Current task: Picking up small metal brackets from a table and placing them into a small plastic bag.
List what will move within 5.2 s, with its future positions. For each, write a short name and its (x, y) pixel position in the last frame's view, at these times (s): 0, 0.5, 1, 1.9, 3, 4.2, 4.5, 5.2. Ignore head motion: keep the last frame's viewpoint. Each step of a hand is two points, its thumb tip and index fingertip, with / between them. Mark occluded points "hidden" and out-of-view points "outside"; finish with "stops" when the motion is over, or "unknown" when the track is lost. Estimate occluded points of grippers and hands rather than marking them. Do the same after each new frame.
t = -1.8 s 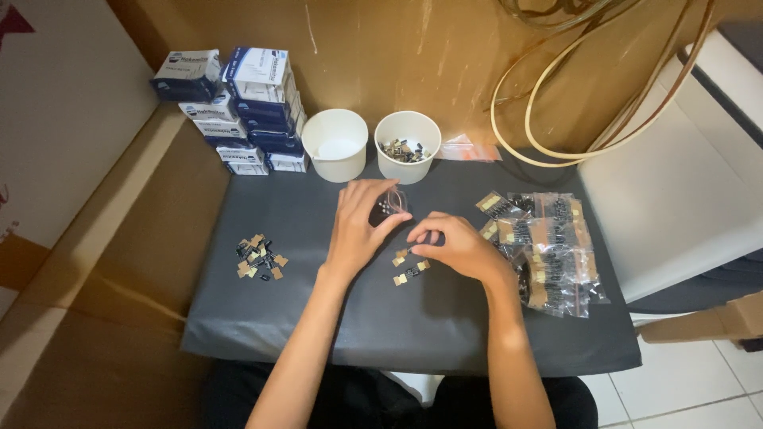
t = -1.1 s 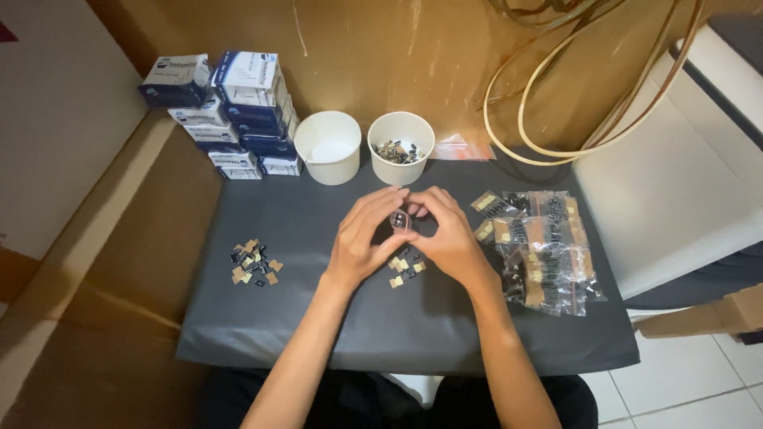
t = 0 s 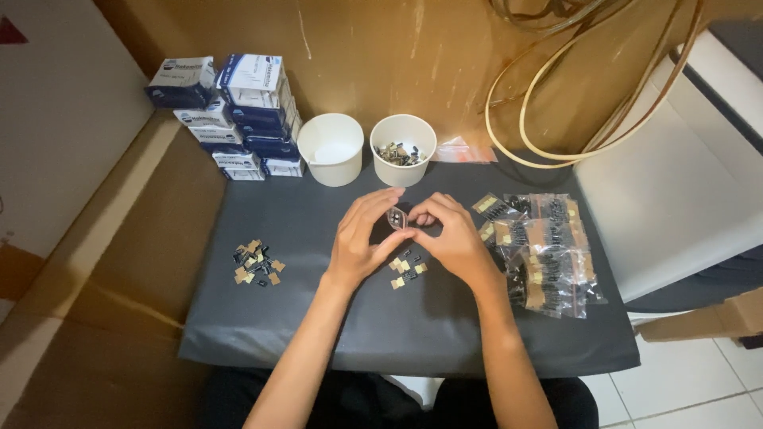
small clear zip bag: (397, 219) (395, 211) (388, 207) (385, 205) (398, 215) (388, 206) (379, 202) (381, 203)
small black bracket with tan tab: (397, 262) (397, 262) (397, 262) (413, 212) hidden hidden hidden hidden
left hand: (418, 229)/(399, 197) (412, 221)/(398, 192) (406, 216)/(388, 189) (404, 214)/(385, 185) (412, 226)/(406, 196) (408, 216)/(393, 186) (397, 209)/(378, 181) (399, 211)/(382, 182)
right hand: (411, 233)/(411, 222) (405, 216)/(429, 168) (415, 256)/(408, 249) (425, 210)/(421, 205) (414, 211)/(408, 218) (423, 211)/(418, 217) (422, 261)/(417, 252) (414, 269)/(416, 260)

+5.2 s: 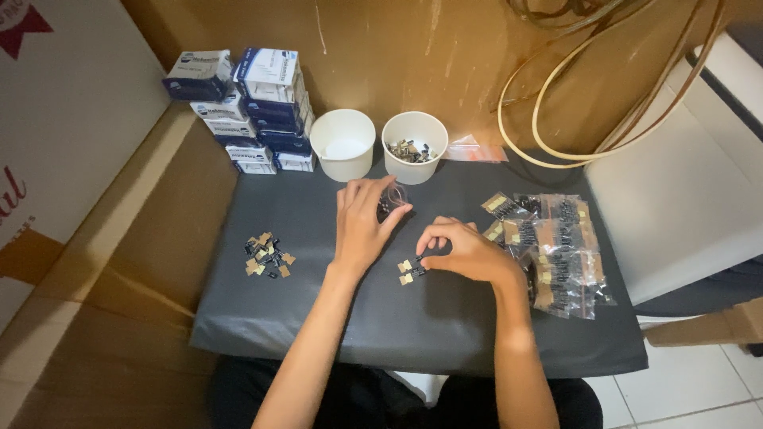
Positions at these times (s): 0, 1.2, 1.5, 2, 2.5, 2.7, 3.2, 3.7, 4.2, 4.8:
small clear zip bag: (392, 199) (393, 199) (393, 200) (396, 201) (401, 207) (401, 208) (410, 221) (410, 214) stops
small black bracket with tan tab: (408, 265) (407, 265) (407, 265) (406, 248) (422, 202) (422, 202) hidden hidden hidden hidden
left hand: (410, 208)/(393, 178) (411, 208)/(394, 180) (412, 208)/(394, 180) (414, 212)/(398, 180) (418, 219)/(405, 186) (419, 221)/(410, 187) (429, 229)/(425, 199) (423, 224)/(420, 194) (422, 223)/(418, 192) (417, 218)/(420, 193)
right hand: (423, 265)/(425, 257) (419, 270)/(420, 254) (424, 260)/(420, 254) (417, 246)/(412, 245) (435, 207)/(434, 202) (437, 205)/(433, 201) (423, 213)/(423, 212) (425, 210)/(420, 209) (430, 220)/(415, 223) (410, 221)/(405, 217)

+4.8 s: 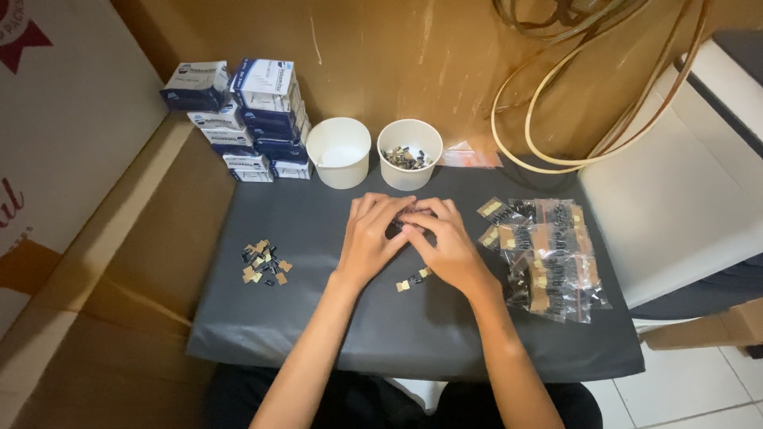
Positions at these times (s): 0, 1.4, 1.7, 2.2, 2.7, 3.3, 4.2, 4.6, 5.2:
small clear zip bag: (408, 218) (409, 209) (401, 211) (394, 209) (397, 210) (401, 213) (410, 221) (413, 223) (406, 214)
left hand: (412, 224)/(414, 199) (422, 229)/(403, 199) (416, 228)/(403, 197) (409, 218)/(395, 191) (412, 221)/(400, 190) (417, 225)/(406, 194) (428, 237)/(421, 201) (428, 235)/(424, 204) (412, 226)/(411, 195)
right hand: (405, 227)/(400, 223) (429, 211)/(419, 203) (414, 217)/(403, 208) (421, 251)/(417, 239) (415, 283)/(418, 277) (433, 209)/(425, 200) (419, 217)/(425, 216) (413, 217)/(420, 215) (407, 225)/(403, 216)

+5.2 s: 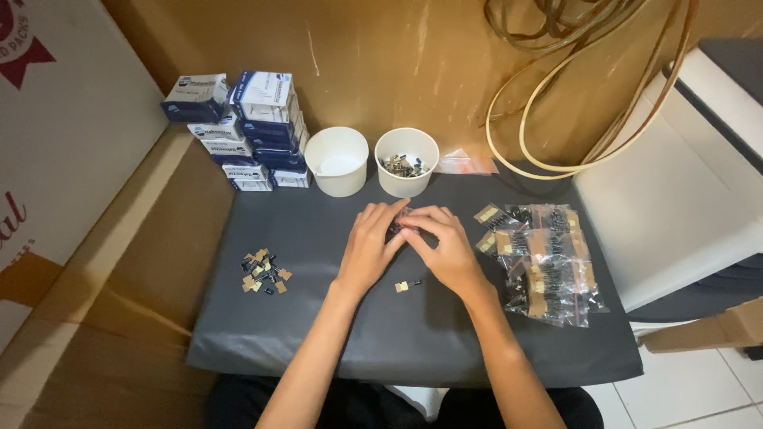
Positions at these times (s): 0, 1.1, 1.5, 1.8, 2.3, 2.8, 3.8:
left hand: (408, 232)/(407, 201) (387, 205)/(403, 213) (387, 208)/(404, 204) (379, 205)/(398, 204) (392, 216)/(397, 219) (420, 238)/(410, 202) (407, 223)/(390, 196)
right hand: (403, 231)/(399, 222) (419, 217)/(413, 210) (427, 212)/(422, 205) (420, 217)/(413, 209) (414, 224)/(408, 218) (417, 221)/(398, 216) (413, 290)/(415, 279)

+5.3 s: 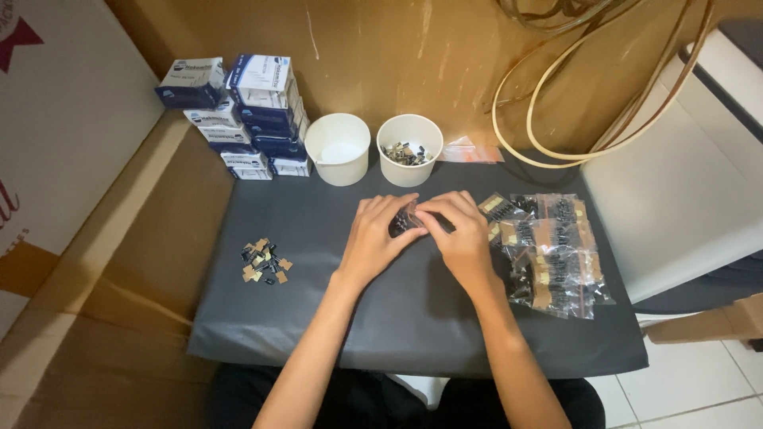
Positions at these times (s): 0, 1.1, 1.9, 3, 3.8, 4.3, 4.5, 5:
small clear zip bag: (405, 217) (411, 213) (418, 203) (424, 206) (412, 216) stops
left hand: (424, 232)/(417, 197) (417, 227)/(418, 194) (411, 209)/(411, 207) (415, 219)/(415, 209) (409, 208)/(407, 209) (415, 217)/(412, 215) (415, 218)/(410, 214) (417, 221)/(413, 205)
right hand: (418, 211)/(418, 211) (413, 219)/(406, 214) (432, 204)/(428, 193) (422, 216)/(432, 194) (420, 217)/(429, 200) (413, 219)/(421, 205) (417, 219)/(425, 204) (414, 219)/(418, 201)

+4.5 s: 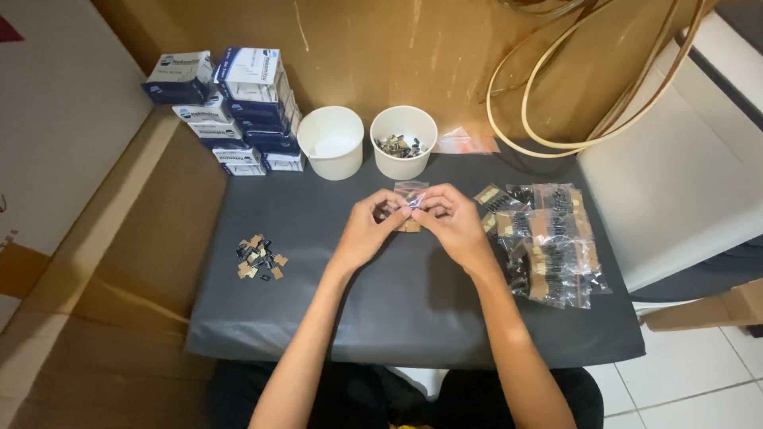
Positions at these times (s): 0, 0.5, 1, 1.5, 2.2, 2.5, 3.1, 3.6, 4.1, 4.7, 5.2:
small clear zip bag: (411, 206) (410, 207) (414, 209) (412, 213) (410, 220) (412, 218) (414, 223) (412, 219) (512, 232) (528, 251) (522, 251)
left hand: (410, 212)/(406, 208) (412, 215)/(408, 199) (410, 210)/(409, 204) (410, 212)/(411, 211) (408, 204)/(408, 199) (405, 202)/(404, 201) (408, 206)/(408, 206) (404, 202)/(403, 206) (467, 230)/(465, 209) (508, 261)/(506, 240) (504, 264)/(502, 245)
right hand: (412, 213)/(421, 198) (410, 213)/(414, 195) (416, 215)/(416, 200) (418, 217)/(417, 209) (413, 206)/(413, 198) (411, 201)/(412, 195) (409, 207)/(409, 200) (414, 205)/(411, 200) (529, 218)/(525, 218) (546, 250)/(561, 250) (539, 246)/(550, 249)

